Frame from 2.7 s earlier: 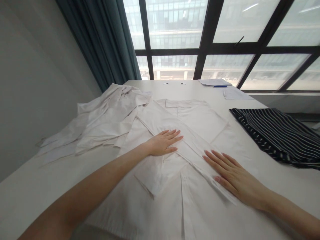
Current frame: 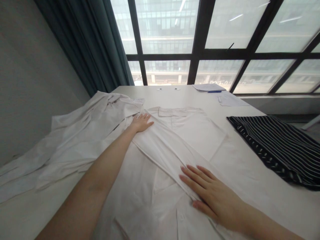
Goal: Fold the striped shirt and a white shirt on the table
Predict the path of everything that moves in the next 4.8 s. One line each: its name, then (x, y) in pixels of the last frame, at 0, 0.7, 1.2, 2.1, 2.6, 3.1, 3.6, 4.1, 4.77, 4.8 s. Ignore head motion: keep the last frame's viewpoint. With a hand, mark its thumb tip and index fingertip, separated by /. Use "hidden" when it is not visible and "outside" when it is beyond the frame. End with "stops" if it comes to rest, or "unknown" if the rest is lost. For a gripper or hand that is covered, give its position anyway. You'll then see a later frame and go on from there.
left hand: (153, 122)/(150, 115) (151, 119)/(151, 116) (154, 139)/(153, 128) (128, 124)/(132, 121) (153, 138)/(151, 128) (148, 133)/(145, 125) (158, 141)/(158, 131) (167, 150)/(167, 136) (157, 139)/(157, 130) (156, 139)/(156, 130)

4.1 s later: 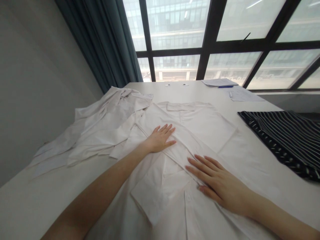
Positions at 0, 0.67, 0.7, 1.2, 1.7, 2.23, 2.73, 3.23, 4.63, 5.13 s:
white shirt: (181, 163) (181, 163) (181, 163) (181, 163) (181, 163) (182, 159) (183, 155) (192, 188) (187, 161) (185, 157)
left hand: (175, 141)/(175, 129) (166, 131)/(165, 123) (165, 130)/(165, 122) (158, 126)/(156, 118) (154, 120)/(150, 114) (155, 107)/(153, 104) (150, 91)/(148, 91) (116, 190)/(120, 193) (134, 107)/(133, 108) (160, 173)/(164, 157)
right hand: (199, 187)/(186, 168) (202, 177)/(194, 156) (201, 177)/(194, 156) (200, 179)/(190, 161) (223, 170)/(211, 151) (210, 107)/(212, 105) (226, 89)/(226, 88) (309, 218)/(285, 202) unknown

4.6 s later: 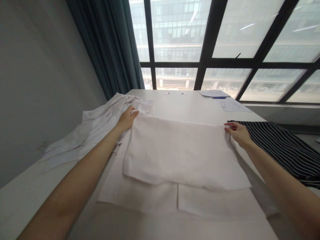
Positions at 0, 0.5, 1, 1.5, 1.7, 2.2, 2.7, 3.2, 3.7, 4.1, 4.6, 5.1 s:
left hand: (138, 112)/(137, 113) (158, 170)/(162, 156) (149, 175)/(160, 168) (133, 155)/(133, 148) (147, 174)/(148, 160) (154, 177)/(158, 177) (152, 188)/(165, 183) (133, 153)/(132, 147) (134, 156)/(135, 146) (133, 162)/(137, 152) (153, 193)/(165, 181) (155, 192)/(166, 179)

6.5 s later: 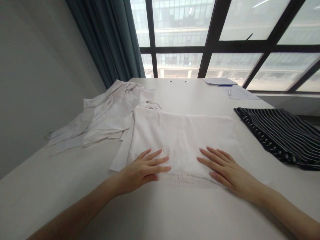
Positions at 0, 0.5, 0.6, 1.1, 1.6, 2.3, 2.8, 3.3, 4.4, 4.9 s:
left hand: (158, 177)/(171, 170) (141, 146)/(147, 140) (136, 141)/(139, 135) (136, 142)/(132, 130) (143, 150)/(149, 144) (154, 181)/(166, 169) (160, 157)/(169, 151) (178, 126)/(178, 118) (137, 111)/(136, 109) (139, 112)/(135, 111)

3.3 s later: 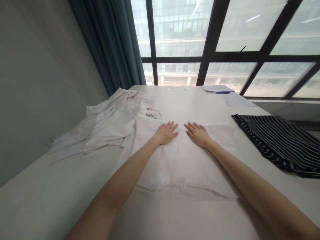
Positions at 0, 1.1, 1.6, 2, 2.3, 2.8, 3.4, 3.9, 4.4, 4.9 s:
left hand: (178, 132)/(178, 124) (139, 118)/(137, 116) (140, 119)/(136, 118) (139, 116)/(138, 116) (136, 116)/(136, 114) (141, 118)/(144, 114) (165, 131)/(166, 124) (158, 126)/(155, 119) (162, 128)/(162, 122) (161, 128)/(162, 122)
right hand: (187, 130)/(185, 124) (223, 128)/(225, 118) (225, 124)/(229, 118) (227, 122)/(230, 116) (227, 123)/(228, 115) (219, 126)/(217, 118) (208, 131)/(208, 125) (216, 129)/(218, 125) (198, 137)/(195, 129) (199, 135)/(196, 128)

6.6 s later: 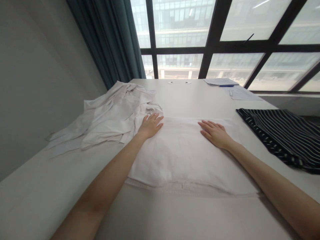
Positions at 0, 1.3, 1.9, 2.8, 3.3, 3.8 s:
right hand: (202, 131)/(199, 123) (201, 131)/(198, 123) (193, 127)/(192, 120) (220, 126)/(219, 120) (225, 125)/(226, 119) (233, 121)/(233, 116)

